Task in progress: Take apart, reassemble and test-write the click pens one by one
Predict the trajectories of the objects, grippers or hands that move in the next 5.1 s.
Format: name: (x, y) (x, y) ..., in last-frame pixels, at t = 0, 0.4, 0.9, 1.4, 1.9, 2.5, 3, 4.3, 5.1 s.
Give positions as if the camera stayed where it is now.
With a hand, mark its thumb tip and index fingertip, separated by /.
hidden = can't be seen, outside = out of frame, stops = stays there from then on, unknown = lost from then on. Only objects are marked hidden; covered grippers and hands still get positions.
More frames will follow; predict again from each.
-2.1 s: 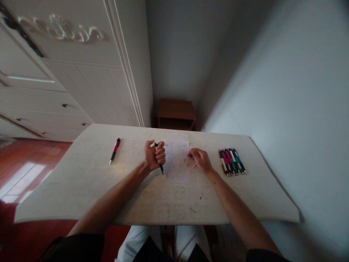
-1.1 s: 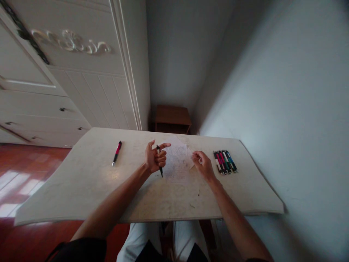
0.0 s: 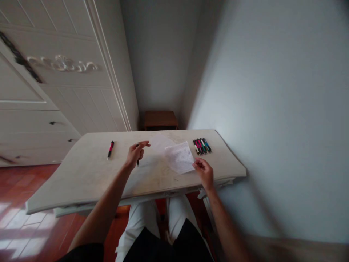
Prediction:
white click pen with black grip: (139, 158) (149, 164) (135, 175) (132, 180) (130, 179) (142, 165) (149, 157) (169, 140) (170, 136)
paper sheet covered in writing: (180, 157) (217, 148) (209, 160) (229, 149) (227, 153) (220, 151) stops
blank torn paper sheet: (160, 144) (164, 146) (156, 153) (155, 157) (154, 156) (155, 157) (155, 157) (167, 163) (168, 161)
left hand: (145, 144)/(148, 143) (169, 160)/(171, 157) (158, 168)/(160, 167) (158, 171)/(159, 167) (155, 171)/(156, 166) (150, 162)/(149, 161) (144, 143)/(150, 144) (158, 154)/(159, 150) (157, 153)/(158, 149)
right hand: (194, 164)/(196, 159) (228, 160)/(231, 157) (223, 164)/(225, 161) (244, 153)/(250, 151) (241, 159)/(241, 156) (213, 160)/(213, 156) (151, 164)/(151, 160) (162, 140)/(162, 140) (165, 137)/(166, 135)

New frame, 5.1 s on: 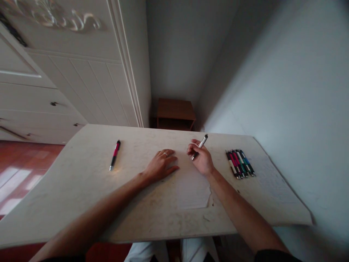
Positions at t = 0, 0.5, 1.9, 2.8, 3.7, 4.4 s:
white click pen with black grip: (200, 146) (199, 149) (190, 147) (190, 152) stops
left hand: (178, 168)/(178, 160) (177, 167)/(178, 160) (178, 174)/(181, 170) stops
right hand: (193, 147)/(193, 142) (203, 139)/(196, 139) (188, 148)/(185, 145) (183, 152)/(183, 153) (186, 151)/(184, 152) (186, 151)/(185, 152)

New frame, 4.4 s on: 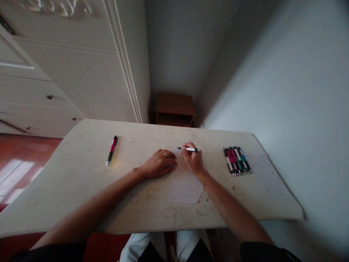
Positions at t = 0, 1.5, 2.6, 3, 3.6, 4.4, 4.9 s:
white click pen with black grip: (189, 149) (197, 147) (208, 142) (203, 151) (224, 191) (243, 196) (256, 163)
left hand: (174, 167)/(177, 166) (174, 168)/(177, 166) (173, 167)/(176, 165) (173, 170)/(176, 166) (162, 188)/(165, 182) (163, 196)/(163, 186) (164, 198)/(162, 186)
right hand: (183, 148)/(182, 149) (192, 145)/(191, 146) (203, 138)/(202, 139) (214, 143)/(204, 145) (251, 176)/(227, 177) (243, 194)/(238, 182) (253, 160)/(253, 159)

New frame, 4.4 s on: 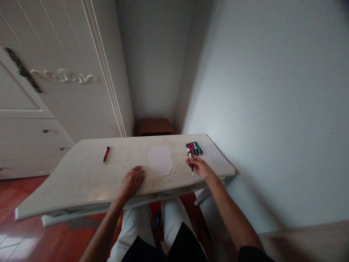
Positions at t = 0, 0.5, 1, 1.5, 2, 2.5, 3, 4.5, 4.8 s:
white click pen with black grip: (191, 162) (206, 148) (204, 143) (208, 140) (208, 140) (202, 146) stops
right hand: (189, 159)/(188, 156) (204, 147)/(204, 147) (203, 141)/(203, 139) (207, 139)/(206, 139) (205, 142)/(206, 145) (202, 148)/(205, 150) (202, 147)/(202, 148) (209, 152)/(208, 153) (207, 151)/(205, 149)

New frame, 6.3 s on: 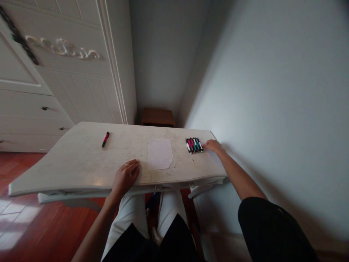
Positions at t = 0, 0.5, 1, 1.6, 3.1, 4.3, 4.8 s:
pink click pen with black grip: (105, 140) (105, 140) (105, 140) (105, 140) (163, 165) (152, 139) (156, 142)
left hand: (139, 168)/(141, 166) (139, 168)/(141, 166) (138, 168)/(141, 167) (102, 151)/(98, 148) (165, 166)/(171, 165) (155, 137)/(156, 137) (155, 142)/(155, 137)
right hand: (203, 145)/(206, 146) (205, 146)/(206, 146) (208, 147)/(207, 148) (195, 159)/(192, 157) (163, 172)/(162, 171) (164, 127)/(162, 132) (163, 132)/(165, 140)

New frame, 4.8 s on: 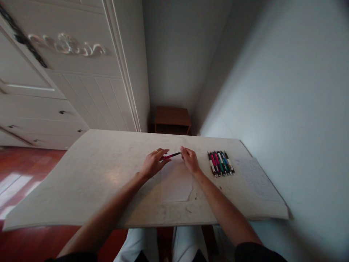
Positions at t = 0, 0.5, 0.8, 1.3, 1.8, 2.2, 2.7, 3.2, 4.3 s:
pink click pen with black grip: (171, 156) (174, 150) (173, 150) (171, 151) (170, 152) (167, 148) (167, 150) (169, 151) (164, 150)
left hand: (171, 160)/(170, 152) (165, 152)/(164, 150) (163, 151)/(162, 152) (160, 150)/(158, 159) (160, 149)/(157, 161) (155, 146)/(154, 157) (157, 147)/(154, 158) (158, 148)/(156, 159) (158, 148)/(156, 156)
right hand: (181, 147)/(183, 157) (190, 144)/(189, 155) (188, 146)/(186, 155) (186, 147)/(184, 156) (183, 150)/(181, 152) (182, 149)/(180, 144) (179, 151)/(179, 149) (182, 149)/(181, 155) (194, 151)/(188, 149)

